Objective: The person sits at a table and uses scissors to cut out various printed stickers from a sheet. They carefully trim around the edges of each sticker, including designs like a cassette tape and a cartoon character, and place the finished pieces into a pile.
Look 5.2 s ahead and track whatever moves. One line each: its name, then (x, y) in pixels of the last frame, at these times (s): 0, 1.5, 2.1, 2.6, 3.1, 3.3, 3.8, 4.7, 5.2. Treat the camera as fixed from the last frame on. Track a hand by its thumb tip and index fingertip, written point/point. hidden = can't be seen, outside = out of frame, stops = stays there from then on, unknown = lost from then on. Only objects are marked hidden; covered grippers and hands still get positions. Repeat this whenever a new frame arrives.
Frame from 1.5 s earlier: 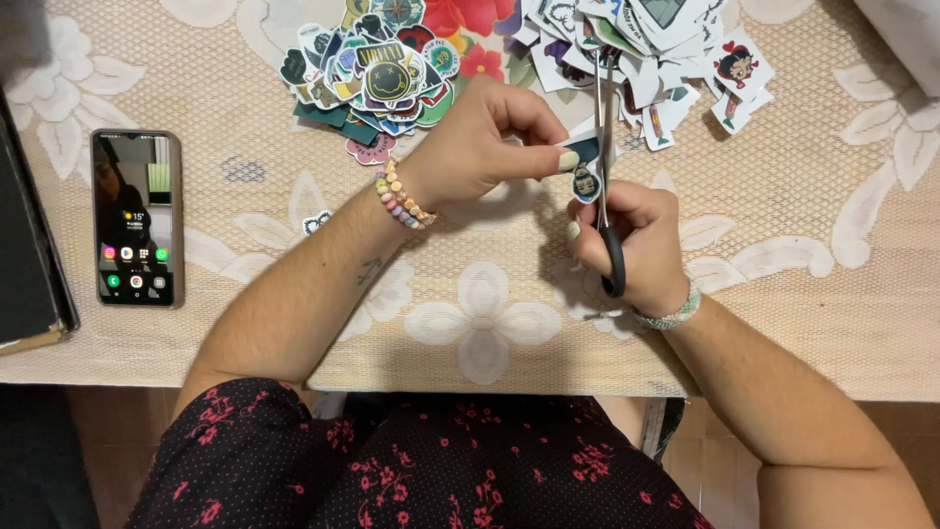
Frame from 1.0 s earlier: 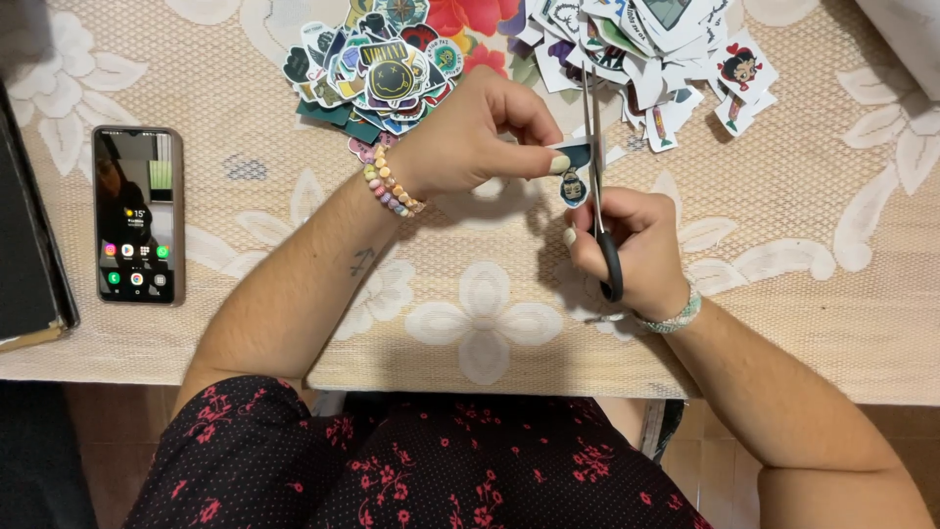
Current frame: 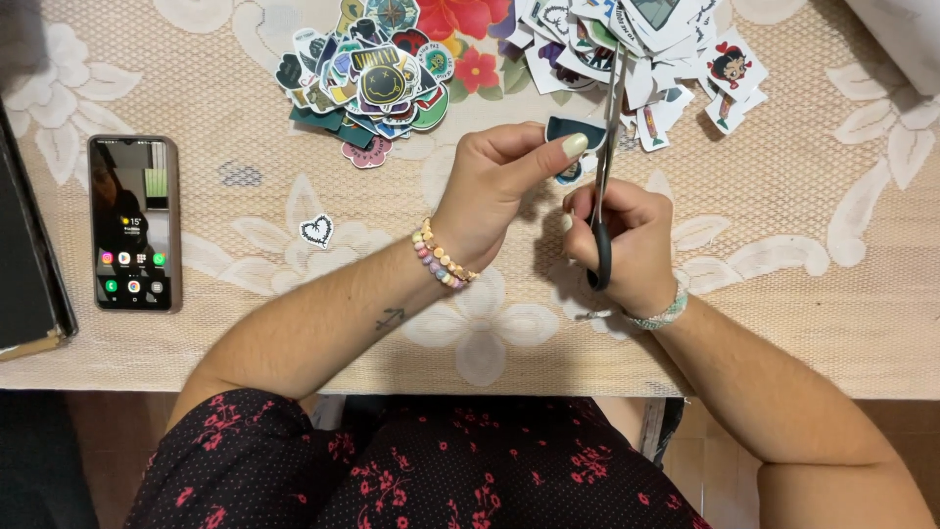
teal cartoon character sticker: (573, 147) (570, 140) (572, 140) (569, 139) (570, 135) (562, 140) (566, 153) (565, 164) (571, 169)
left hand: (572, 148)/(571, 150) (568, 142)/(567, 143) (574, 141)/(572, 141) (576, 138)/(561, 153) (571, 135)/(566, 136) (564, 121)/(566, 114) (570, 136)/(572, 130) (566, 149)/(574, 142) (576, 153)/(578, 144)

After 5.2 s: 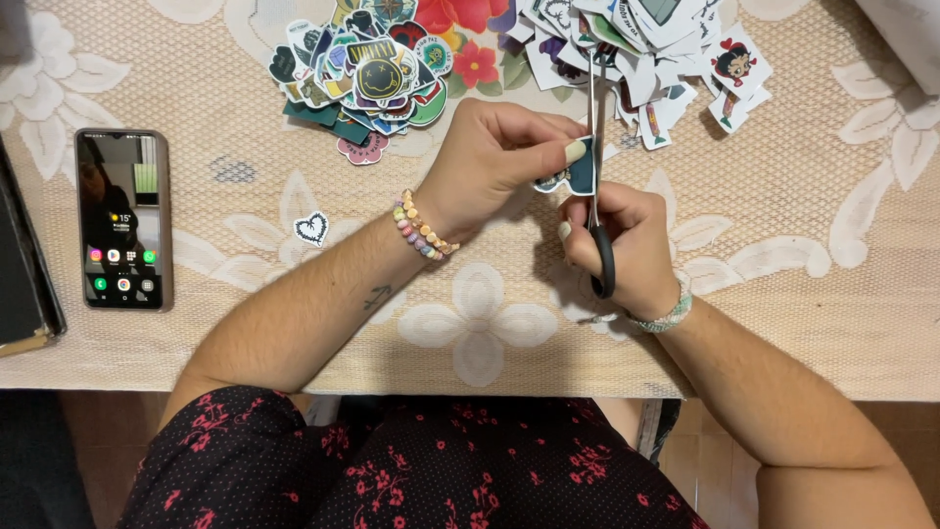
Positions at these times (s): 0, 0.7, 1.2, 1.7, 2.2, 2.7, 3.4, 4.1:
black-handled scissors: (596, 185) (599, 183) (609, 180) (606, 178) (604, 179) (598, 182) (596, 185) (503, 234)
teal cartoon character sticker: (571, 169) (575, 174) (592, 168) (575, 158) (565, 144) (560, 133) (555, 125) (446, 131)
left hand: (577, 153)/(579, 144) (579, 157)/(581, 148) (595, 181)/(598, 165) (584, 161)/(585, 154) (573, 141)/(582, 130) (564, 129)/(571, 132) (566, 121)/(521, 154) (452, 137)/(445, 124)
right hand: (565, 224)/(578, 237) (564, 223)/(575, 229) (571, 216)/(580, 223) (570, 219)/(581, 225) (576, 226)/(580, 230) (574, 229)/(577, 236) (573, 230)/(577, 237) (483, 285)/(527, 243)

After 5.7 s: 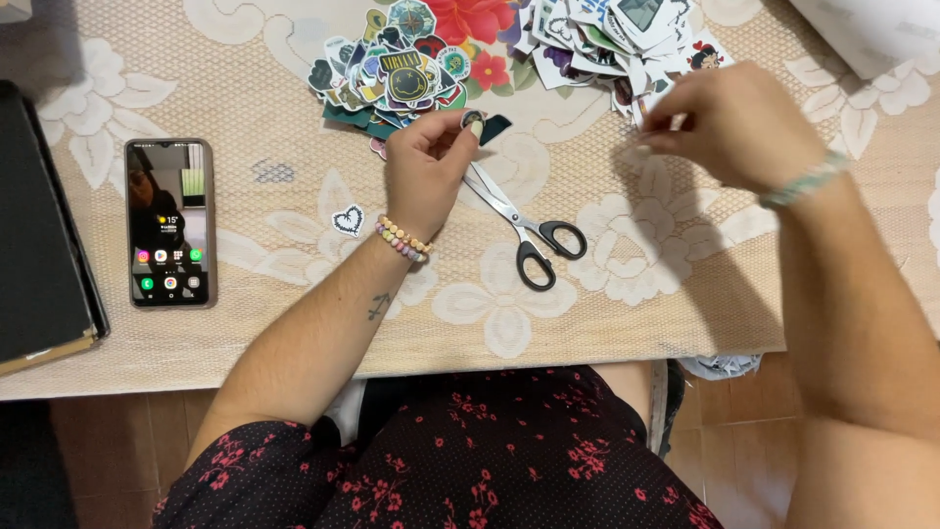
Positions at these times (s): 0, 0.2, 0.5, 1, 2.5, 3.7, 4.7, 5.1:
teal cartoon character sticker: (485, 126) (482, 124) (485, 126) (487, 129) (387, 75) stops
gray-green cup-shaped sticker on white paper: (640, 12) (640, 12) (640, 12) (640, 12) (640, 12) (558, 84) (521, 83) (517, 75)
left hand: (477, 130)/(482, 119) (476, 130)/(481, 119) (476, 131)/(481, 118) (477, 133)/(483, 124) (530, 115)/(535, 110) (561, 111)/(554, 93) (536, 98)/(531, 93) (525, 88)/(526, 106)
right hand: (647, 146)/(648, 136) (857, 166)/(853, 152) unknown

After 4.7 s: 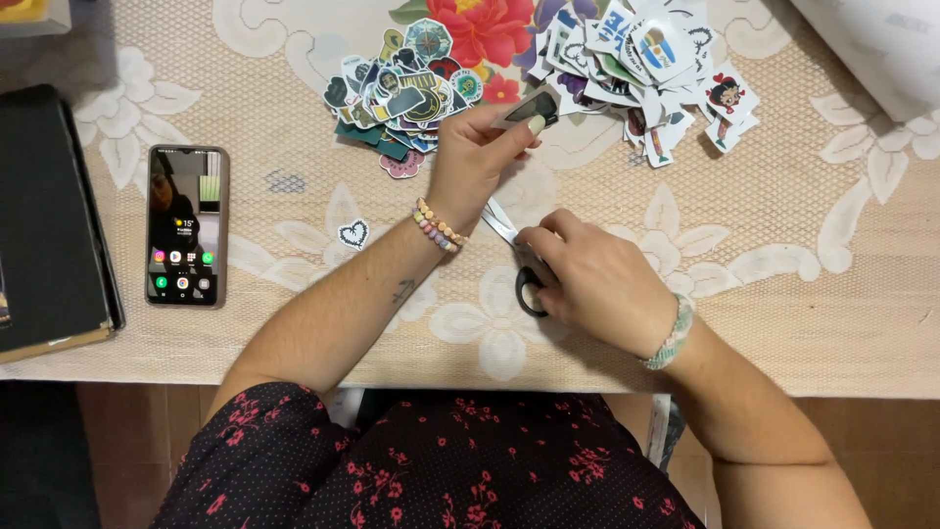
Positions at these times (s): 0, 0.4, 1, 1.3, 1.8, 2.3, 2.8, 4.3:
black-handled scissors: (517, 242) (527, 240) (593, 204) (591, 214) (595, 216) (594, 216) (594, 214) (605, 205)
gray-green cup-shaped sticker on white paper: (529, 110) (525, 102) (553, 125) (568, 147) (577, 157) stops
left hand: (544, 125)/(540, 119) (533, 115)/(534, 132) (559, 144)/(554, 142) (575, 163)/(567, 157) (592, 178)/(580, 179) (580, 177)/(568, 177) (575, 178)/(563, 178) (585, 186)/(585, 176)
right hand: (547, 297)/(529, 241) (550, 286)/(555, 247) (546, 243)/(571, 234) (540, 246)/(566, 243) (550, 242)/(575, 244) (551, 241)/(574, 244) (554, 245)/(571, 244) (564, 233)/(582, 237)

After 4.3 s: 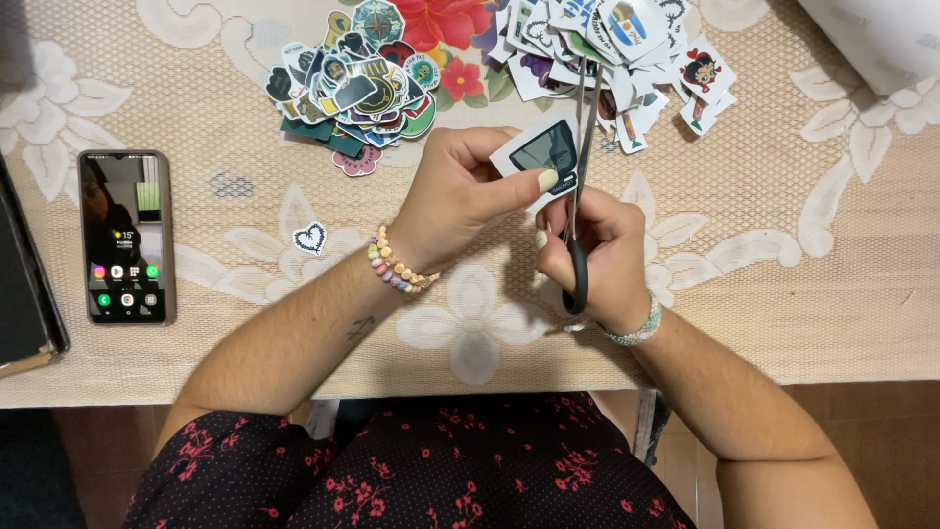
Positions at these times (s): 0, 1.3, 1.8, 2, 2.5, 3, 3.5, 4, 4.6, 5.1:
gray-green cup-shaped sticker on white paper: (540, 157) (528, 170) (528, 178) (527, 177) (530, 181) (535, 185) (524, 188) (547, 167) (552, 165) (547, 159)
left hand: (550, 183)/(550, 172) (546, 164)/(546, 151) (545, 169)/(543, 172) (546, 171)/(544, 176) (547, 177)/(545, 182) (548, 184)/(545, 180) (537, 187)/(534, 180) (562, 182)/(554, 193) (542, 177)/(544, 179) (538, 175)/(535, 173)
right hand: (532, 232)/(552, 235) (527, 238)/(546, 240) (537, 243)/(551, 246) (539, 239)/(551, 244) (536, 236)/(555, 242) (531, 232)/(548, 235) (527, 244)/(547, 246) (547, 218)/(561, 225) (546, 216)/(560, 217) (542, 218)/(557, 217)

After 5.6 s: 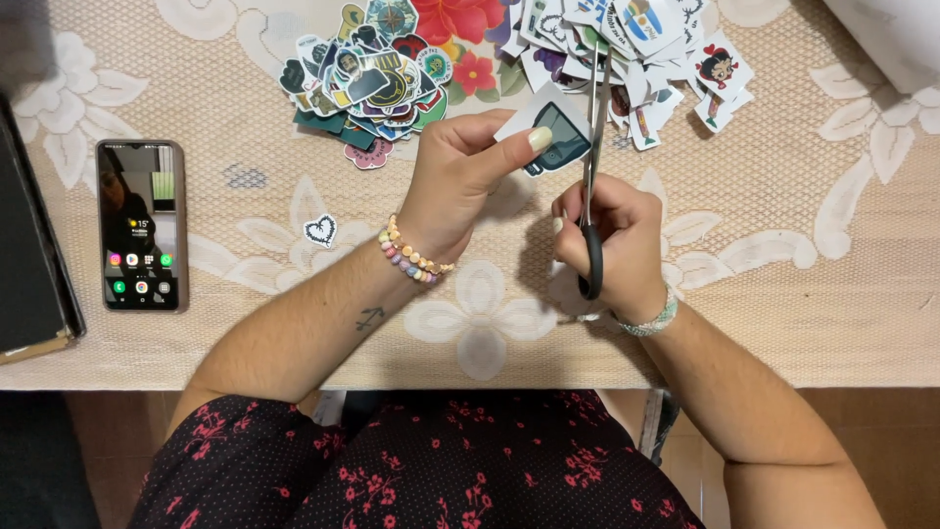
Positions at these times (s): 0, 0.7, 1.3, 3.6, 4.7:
black-handled scissors: (590, 185) (575, 194) (569, 191) (601, 159) (605, 167)
gray-green cup-shaped sticker on white paper: (548, 132) (529, 125) (525, 122) (590, 109) (583, 128)
left hand: (546, 136)/(544, 137) (531, 118)/(497, 153) (532, 118)/(529, 119) (544, 51)/outside (603, 126)/(595, 145)
right hand: (554, 221)/(568, 222) (558, 241)/(558, 239) (551, 241)/(554, 242) (571, 204)/(574, 207) (568, 191)/(581, 192)

